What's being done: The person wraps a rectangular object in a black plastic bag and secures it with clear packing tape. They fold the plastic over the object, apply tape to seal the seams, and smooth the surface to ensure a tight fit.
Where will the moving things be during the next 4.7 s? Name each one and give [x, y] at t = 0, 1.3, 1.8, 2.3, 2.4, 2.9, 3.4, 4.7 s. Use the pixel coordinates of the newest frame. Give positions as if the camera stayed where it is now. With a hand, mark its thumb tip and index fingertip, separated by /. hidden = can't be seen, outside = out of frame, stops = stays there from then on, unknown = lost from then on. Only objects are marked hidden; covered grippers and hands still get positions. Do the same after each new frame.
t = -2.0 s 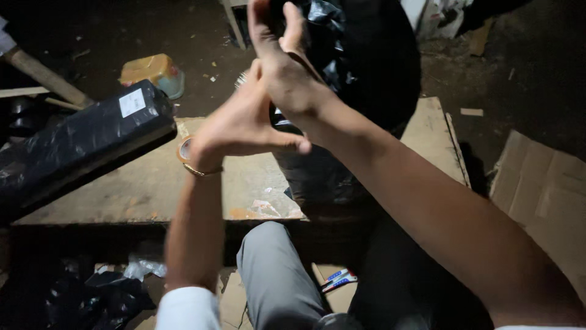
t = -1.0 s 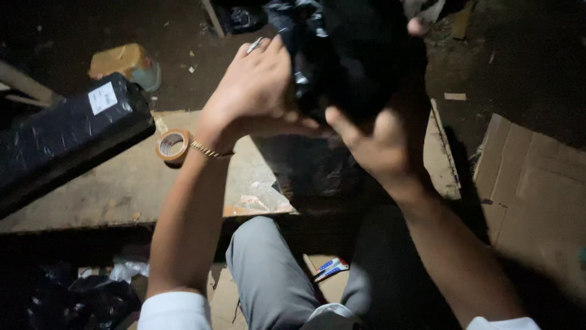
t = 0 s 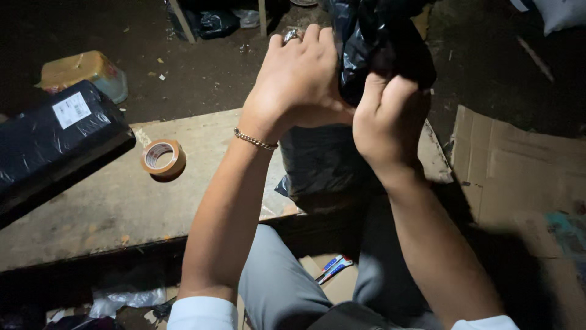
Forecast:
left hand: [357, 120]/[324, 44] [345, 135]/[314, 50] [346, 137]/[314, 53] [346, 137]/[313, 51] [344, 137]/[310, 52] [341, 138]/[304, 58] [346, 140]/[314, 46] [355, 118]/[316, 55]
right hand: [392, 55]/[391, 84] [422, 58]/[394, 37] [410, 68]/outside [385, 117]/[368, 76] [385, 117]/[364, 63] [369, 77]/[361, 43] [373, 85]/[366, 36] [355, 62]/[353, 16]

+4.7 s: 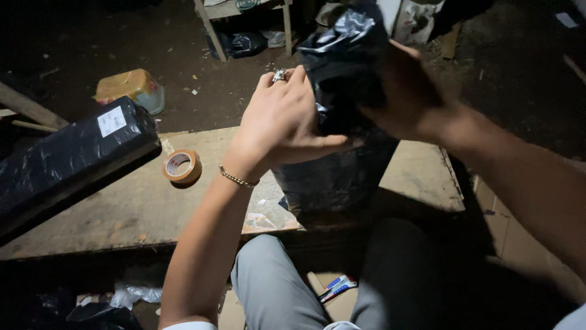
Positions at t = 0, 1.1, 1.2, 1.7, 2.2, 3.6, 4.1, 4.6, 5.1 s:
box wrapped in black plastic bag: [337, 133] [321, 138] [321, 135] [329, 145] [333, 145] [332, 146] [332, 148] [333, 148] [332, 142]
left hand: [348, 148]/[314, 86] [385, 106]/[364, 78] [396, 107]/[377, 81] [418, 122]/[398, 92] [357, 197]/[361, 187] [321, 142]/[357, 49] [346, 151]/[366, 46] [346, 151]/[369, 48] [342, 134]/[362, 46]
right hand: [351, 94]/[347, 53] [369, 45]/[358, 21] [370, 44]/[357, 26] [277, 82]/[327, 59] [264, 98]/[312, 49] [387, 146]/[386, 134] [417, 120]/[387, 105] [387, 104]/[371, 85] [399, 115]/[389, 102]

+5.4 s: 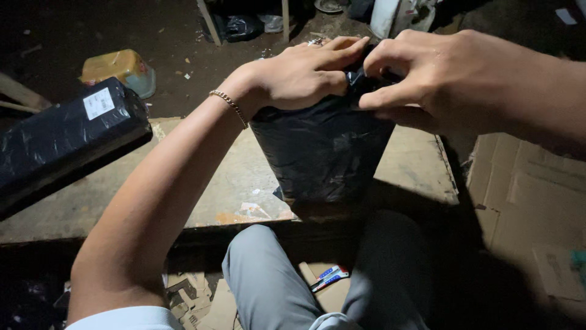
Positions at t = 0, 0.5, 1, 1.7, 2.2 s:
left hand: [344, 88]/[363, 33] [346, 86]/[362, 62] [365, 82]/[364, 31] [357, 110]/[368, 35] [375, 110]/[377, 33]
right hand: [395, 113]/[373, 97] [384, 111]/[376, 102] [372, 105]/[373, 81] [384, 103]/[382, 88] [378, 97]/[390, 74]

